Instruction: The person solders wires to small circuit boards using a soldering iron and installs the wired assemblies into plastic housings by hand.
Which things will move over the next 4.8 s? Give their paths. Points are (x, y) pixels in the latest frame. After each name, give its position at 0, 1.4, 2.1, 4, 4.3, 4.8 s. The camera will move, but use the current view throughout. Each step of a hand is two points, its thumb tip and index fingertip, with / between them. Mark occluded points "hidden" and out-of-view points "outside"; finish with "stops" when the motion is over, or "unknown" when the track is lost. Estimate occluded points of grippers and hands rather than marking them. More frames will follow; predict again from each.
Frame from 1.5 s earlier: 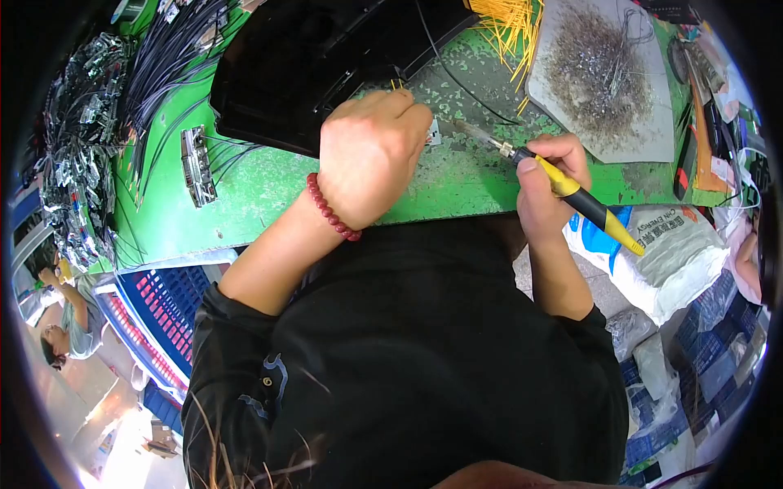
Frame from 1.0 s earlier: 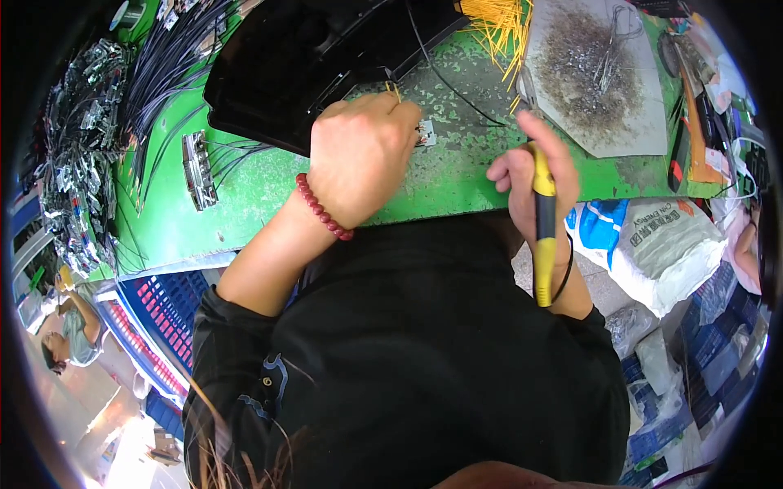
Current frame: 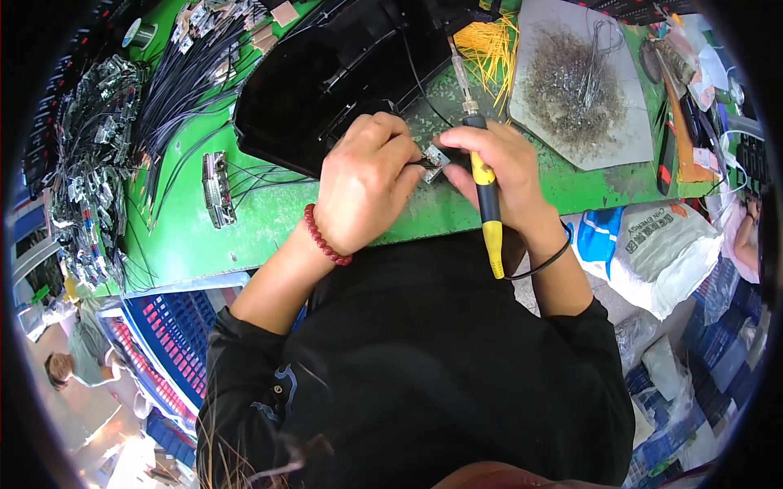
yellow and black soldering iron: (483, 171) (533, 204) (539, 201) (517, 198) (494, 178) (527, 177)
left hand: (413, 168)/(410, 157) (417, 159)/(409, 165) (418, 158)/(411, 164) (416, 161)/(412, 156) (420, 166)/(415, 158) (423, 155)/(421, 151)
right hand: (450, 168)/(446, 141) (502, 192)/(507, 181) (512, 188)/(514, 179) (475, 177)/(487, 146) (451, 156)/(461, 129) (487, 156)/(500, 130)

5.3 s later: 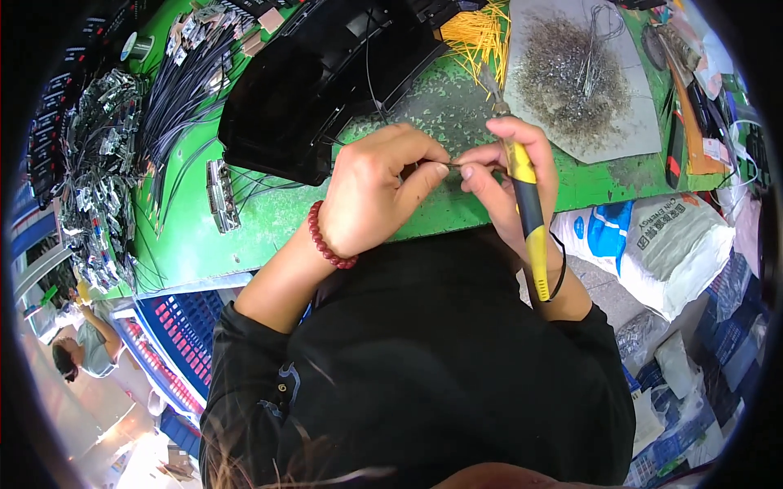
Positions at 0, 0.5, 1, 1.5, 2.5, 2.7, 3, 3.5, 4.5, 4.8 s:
yellow and black soldering iron: (522, 175) (514, 174) (504, 176) (502, 180) (543, 209) (538, 211) (531, 212) (540, 211) (543, 211) (530, 191)
left hand: (440, 170)/(439, 163) (430, 173)/(422, 176) (429, 176)/(419, 180) (423, 181)/(412, 181) (418, 158)/(414, 158) stops
right hand: (462, 172)/(483, 126) (450, 182)/(471, 125) (436, 197)/(459, 133) (441, 184)/(451, 141) (516, 198)/(524, 184) (507, 199)/(518, 186) (498, 201)/(509, 188) (512, 202)/(523, 191) (517, 199)/(524, 187) (496, 189)/(518, 147)

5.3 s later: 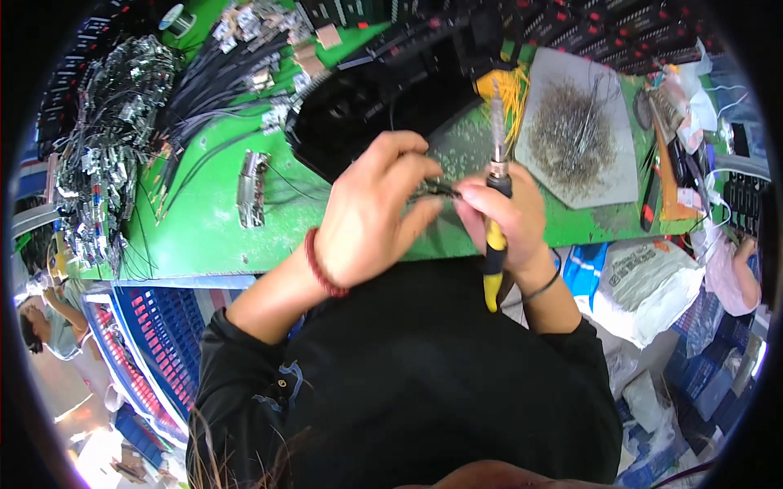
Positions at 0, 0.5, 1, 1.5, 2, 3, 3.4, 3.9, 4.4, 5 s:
yellow and black soldering iron: (497, 214) (573, 206) (593, 253) (515, 277) (489, 202) (459, 218) (483, 219) (484, 183) (418, 196) (604, 244)
black plastic housing: (389, 98) (415, 122) (424, 152) (405, 150) (200, 361) (261, 303) hidden hidden hidden hidden
chrome light piece with black wires: (252, 188) (270, 200) (445, 41) (410, 36) (161, 325) (235, 309) hidden hidden hidden hidden
small white circuit board with cable: (450, 191) (514, 177) (567, 209) (434, 256) (230, 409) hidden hidden hidden hidden hidden
small white circuit board with cable: (276, 119) (276, 119) (276, 119) (276, 119) (276, 119) (276, 119) (289, 116) (441, 207) (429, 200) (417, 193)
left hand: (428, 203)/(433, 171) (355, 221)/(375, 195) (438, 118)/(467, 114) (378, 121)/(345, 123) (188, 375)/(189, 380) (235, 310)/(239, 320) (285, 124)/(282, 109) (409, 210)/(421, 199) (335, 209)/(336, 201) (469, 115)/(472, 109)
right hand: (458, 206)/(455, 188) (515, 182)/(555, 144) (562, 214)/(606, 209) (454, 300)/(466, 238) (450, 190)/(461, 151) (428, 201)/(436, 172) (450, 203)/(459, 178) (434, 184)/(440, 152) (410, 189)/(391, 181) (610, 244)/(596, 199)

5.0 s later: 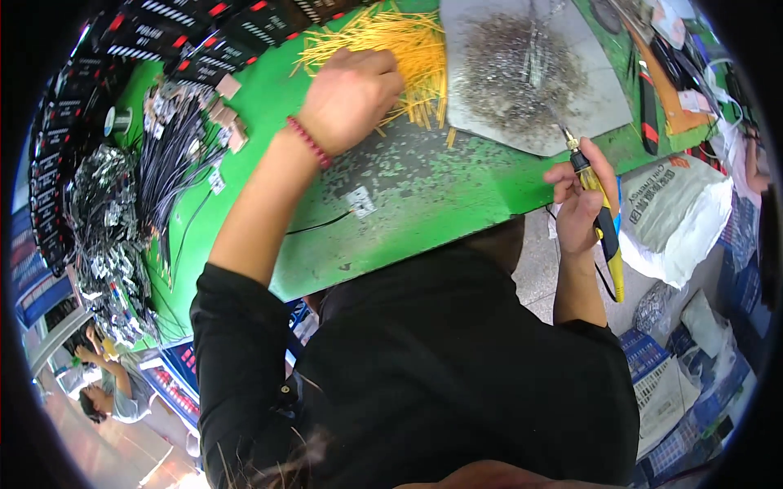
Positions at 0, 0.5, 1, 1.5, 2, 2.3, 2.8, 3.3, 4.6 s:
yellow and black soldering iron: (595, 196) (614, 151) (607, 174) (472, 216) (469, 223) (460, 227) (424, 225) (459, 228) (424, 209)
short yellow wires: hidden (316, 86) (353, 143) (345, 218) (352, 216) (352, 216) (350, 216) hidden hidden
left hand: (393, 96)/(391, 89) (310, 88)/(311, 90) (337, 152)/(337, 143) (342, 220)/(336, 221) (350, 218)/(345, 221) (351, 219)/(345, 221) (349, 220)/(345, 221) (356, 216)/(352, 221) (371, 216)/(364, 219)
right hand: (599, 197)/(574, 139) (593, 129)/(594, 119) (590, 152)/(585, 140) (438, 216)/(440, 197) (439, 220)/(442, 205) (431, 223)/(432, 207) (399, 224)/(376, 194) (431, 226)/(425, 196) (398, 197)/(378, 182)

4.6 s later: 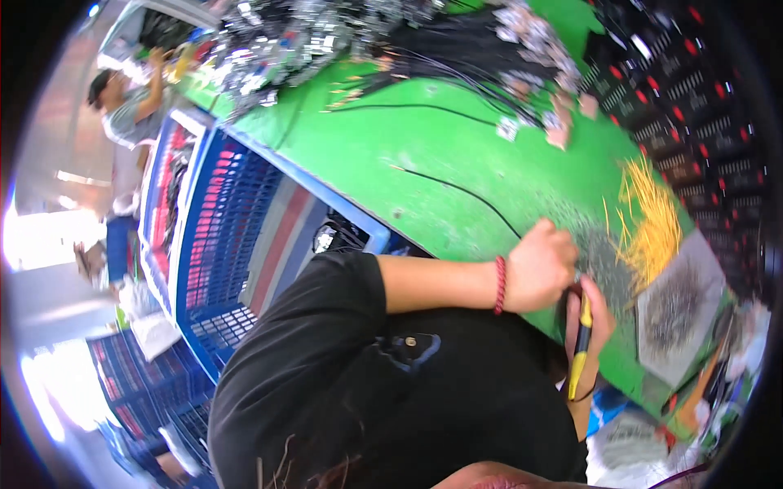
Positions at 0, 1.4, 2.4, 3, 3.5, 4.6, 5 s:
yellow and black soldering iron: (585, 318) (598, 316) (626, 361) (631, 342) (635, 347) (684, 358) (660, 340)
chrome light piece with black wires: hidden (604, 232) (586, 356) (596, 337) (598, 318) (741, 313) (717, 231)
chrome light piece: hidden outside (589, 213) hidden hidden hidden hidden
left hand: (556, 285)/(554, 282) (444, 9)/outside (578, 228)/(577, 204) unknown
right hand: (576, 294)/(585, 276) (590, 286)/(601, 269) (593, 340)/(628, 332) (601, 330)/(638, 319) (603, 316)/(642, 304) (668, 303)/(711, 324) (651, 294)/(673, 299)

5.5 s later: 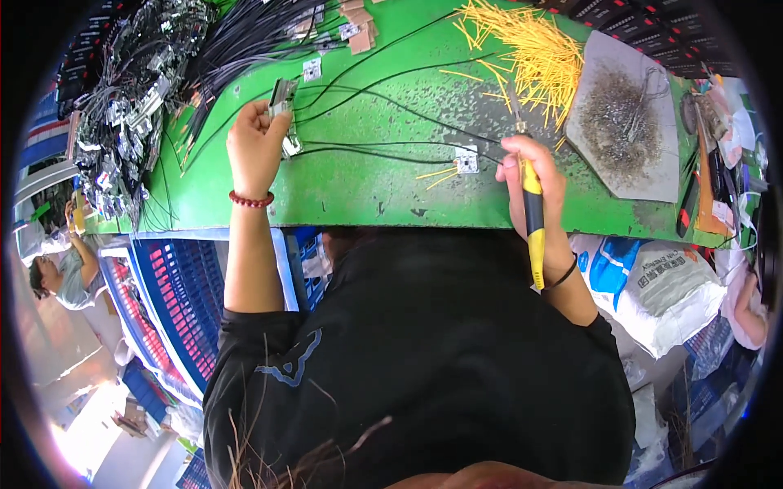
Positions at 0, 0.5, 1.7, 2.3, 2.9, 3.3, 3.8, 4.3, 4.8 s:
yellow and black soldering iron: (531, 186) (527, 206) (555, 187) (545, 194) (540, 173) (544, 189) (667, 237) (668, 222) (651, 229)
left hand: (281, 115)/(271, 106) (448, 134)/(451, 126) (455, 148)/(455, 141) (474, 157)/(472, 152) (475, 168)/(472, 163) (472, 168)/(468, 163) (456, 164)/(461, 160) (452, 158)/(454, 153) (460, 158)/(460, 152)
right hand: (503, 160)/(500, 141) (498, 189)/(501, 165) (510, 161)/(538, 131) (501, 168)/(522, 143) (492, 158)/(514, 121) (502, 166)/(517, 138) (663, 208)/(659, 191) (660, 191)/(662, 189) (643, 212)/(642, 206)

